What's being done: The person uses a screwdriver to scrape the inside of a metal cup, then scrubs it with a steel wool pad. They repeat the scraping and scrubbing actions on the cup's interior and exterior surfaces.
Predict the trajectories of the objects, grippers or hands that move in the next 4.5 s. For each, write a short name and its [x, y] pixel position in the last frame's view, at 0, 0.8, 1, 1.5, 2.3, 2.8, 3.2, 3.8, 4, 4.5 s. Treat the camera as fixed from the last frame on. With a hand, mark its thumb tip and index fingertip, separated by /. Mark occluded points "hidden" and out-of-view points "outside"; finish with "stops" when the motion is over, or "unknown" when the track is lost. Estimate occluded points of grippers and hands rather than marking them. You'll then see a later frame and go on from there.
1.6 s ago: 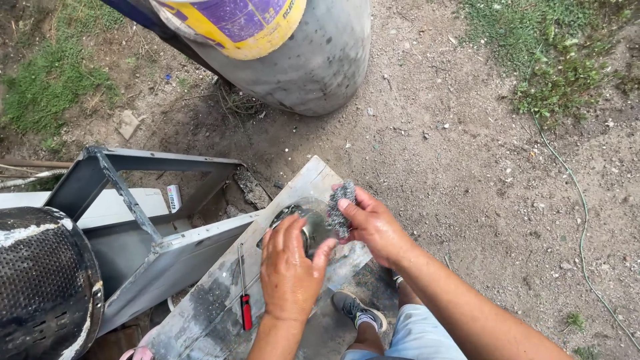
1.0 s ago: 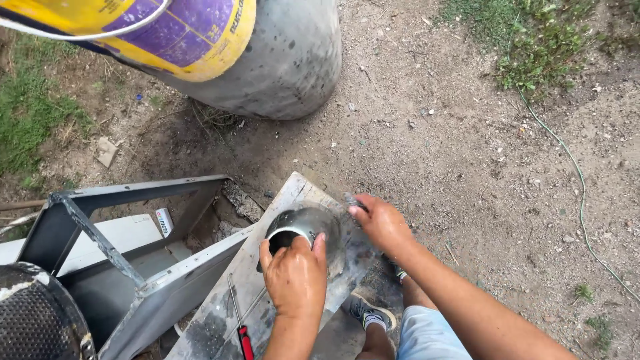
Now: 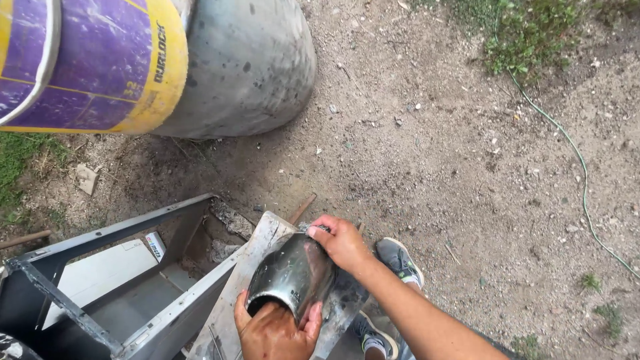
stainless steel cup: [292, 277] [291, 275] [291, 277] [285, 281] [281, 273] [274, 287] [278, 287] [265, 296] [266, 296] [265, 288]
steel wool pad: [316, 229] [317, 233] [333, 240] [303, 240] [283, 256] [260, 266] [273, 250] [294, 304] hidden hidden
left hand: [317, 300]/[296, 328] [316, 298]/[295, 324] [315, 300]/[302, 318] [317, 303]/[295, 329] [313, 306]/[296, 319] [316, 304]/[296, 317] [319, 304]/[296, 312] [311, 316]/[294, 315] [306, 314]/[296, 314] [321, 312]/[303, 303]
right hand: [308, 233]/[309, 237] [322, 231]/[316, 228] [328, 239]/[325, 234] [310, 245]/[301, 241] [292, 269]/[283, 264] [264, 276]/[261, 272] [272, 252]/[271, 247] [279, 308]/[282, 298] [279, 306]/[283, 296] [253, 269]/[256, 260]

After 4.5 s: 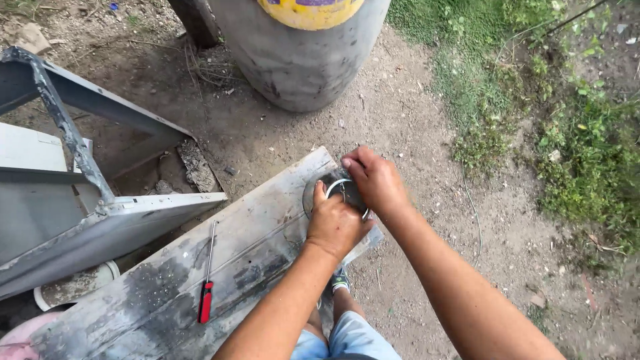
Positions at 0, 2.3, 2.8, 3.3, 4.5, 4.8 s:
stainless steel cup: [334, 194] outside [582, 97] [559, 123] [588, 295] [528, 345]
steel wool pad: hidden hidden hidden [437, 258] [432, 336] [419, 359]
right hand: [351, 168]/[351, 165] outside outside/[624, 108] [626, 121]/[610, 146] outside/[627, 348] outside

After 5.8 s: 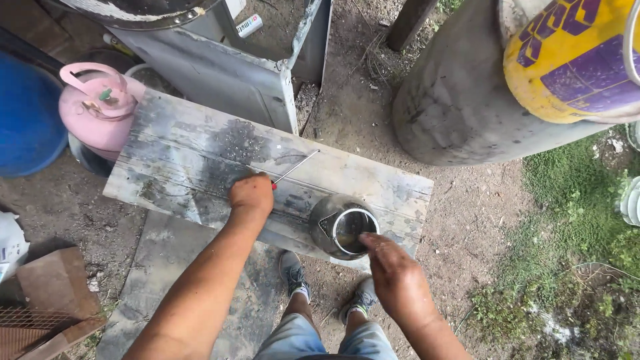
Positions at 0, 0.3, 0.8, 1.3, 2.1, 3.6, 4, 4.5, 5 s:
stainless steel cup: [343, 227] [356, 229] [356, 230] [352, 226] [355, 228] [354, 229] [348, 230] stops
steel wool pad: [325, 249] [324, 226] [335, 249] hidden hidden hidden hidden hidden hidden
red-handled screwdriver: [283, 177] [330, 182] [388, 237] [357, 231] [354, 230] [354, 229] [355, 227] [358, 226] [361, 230]
left hand: [257, 192]/[263, 194] [352, 193]/[346, 197] [368, 259]/[318, 210] [363, 253]/[325, 213] [366, 257]/[331, 215] [367, 257]/[330, 219] [368, 257]/[329, 227] [366, 255]/[326, 223] [369, 257]/[329, 228]
right hand: [371, 255]/[361, 237] [357, 254]/[367, 201] [413, 257]/[401, 233] [370, 248]/[374, 238] [367, 247]/[368, 239] [361, 240]/[363, 236] [367, 242]/[373, 239] [363, 241]/[369, 236] [368, 236]/[373, 237]

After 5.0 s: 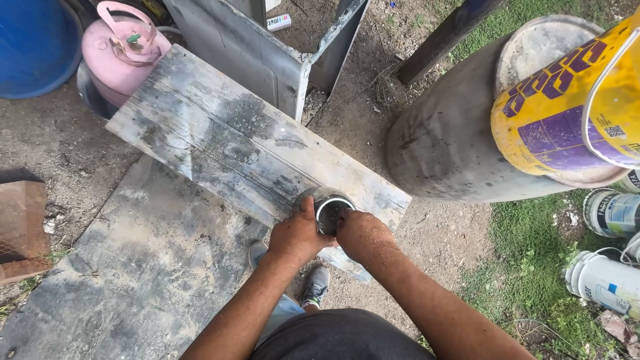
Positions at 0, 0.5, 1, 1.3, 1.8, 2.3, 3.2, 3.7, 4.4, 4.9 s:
red-handled screwdriver: [339, 220] [339, 215] [338, 218] [337, 216] [340, 218] [342, 226] [345, 242] [338, 234] [329, 223] [331, 221]
left hand: [342, 241]/[312, 208] [340, 238]/[312, 205] [343, 240]/[311, 206] [342, 238]/[311, 206] [340, 239]/[312, 210] [340, 240]/[338, 208] [336, 241]/[341, 229] [337, 243]/[336, 239] [350, 236]/[344, 217] [344, 238]/[343, 219]
right hand: [345, 224]/[349, 228] [342, 230]/[346, 226] [343, 225]/[345, 226] [342, 228]/[345, 232] [348, 227]/[350, 227] [335, 212]/[353, 213] [375, 212]/[363, 194] [327, 215]/[329, 190] [350, 239]/[347, 227] [349, 240]/[350, 227]

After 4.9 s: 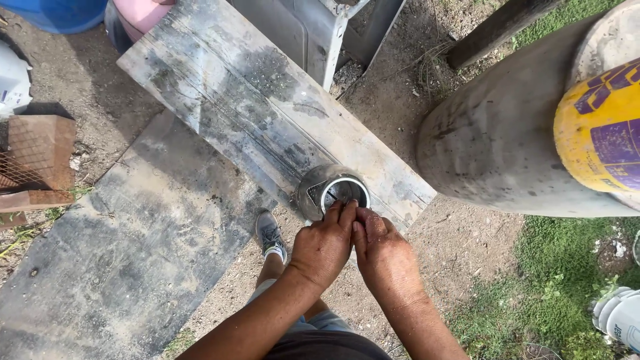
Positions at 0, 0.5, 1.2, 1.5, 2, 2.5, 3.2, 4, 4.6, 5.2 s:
stainless steel cup: [334, 195] [335, 192] [334, 189] [332, 188] [334, 187] [335, 186] [333, 183] [335, 181] [333, 175] [337, 180]
red-handled screwdriver: [338, 201] [355, 207] [355, 204] [346, 203] [336, 196] [335, 194] [334, 192] [333, 195] [341, 204] [349, 212]
left hand: [350, 223]/[353, 201] [353, 221]/[355, 203] [358, 218]/[352, 194] [348, 220]/[350, 197] [353, 217]/[351, 201] [349, 220]/[349, 201] [358, 215]/[348, 197] [352, 218]/[346, 200] [340, 210]/[340, 190] [350, 217]/[348, 198]
right hand: [355, 226]/[358, 211] [355, 224]/[366, 202] [355, 212]/[367, 211] [349, 218]/[357, 214] [349, 217]/[358, 213] [348, 218]/[355, 214] [367, 192]/[375, 167] [351, 215]/[353, 211] [360, 172]/[363, 141] [344, 223]/[358, 216]

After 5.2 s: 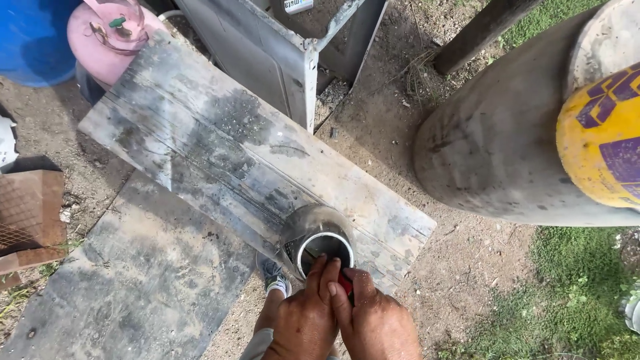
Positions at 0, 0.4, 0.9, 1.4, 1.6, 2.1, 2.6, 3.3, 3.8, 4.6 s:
red-handled screwdriver: [336, 275] [336, 276] [341, 284] [339, 280] [338, 282] [340, 282] [343, 281] [347, 265] [331, 253] [335, 258]
left hand: [337, 283]/[333, 260] [338, 285]/[333, 260] [330, 290]/[334, 263] [319, 284]/[330, 257] [328, 284]/[332, 259] [323, 300]/[313, 254] [346, 292]/[334, 267] [294, 276]/[297, 264] [304, 275]/[290, 251] [334, 274]/[329, 247]
right hand: [331, 289]/[347, 275] [330, 291]/[344, 269] [442, 205]/[449, 198] [334, 292]/[344, 267] [333, 292]/[342, 268] [390, 235]/[391, 217] [347, 294]/[356, 274] [355, 286]/[360, 269] [334, 266]/[344, 252] [335, 274]/[347, 257]

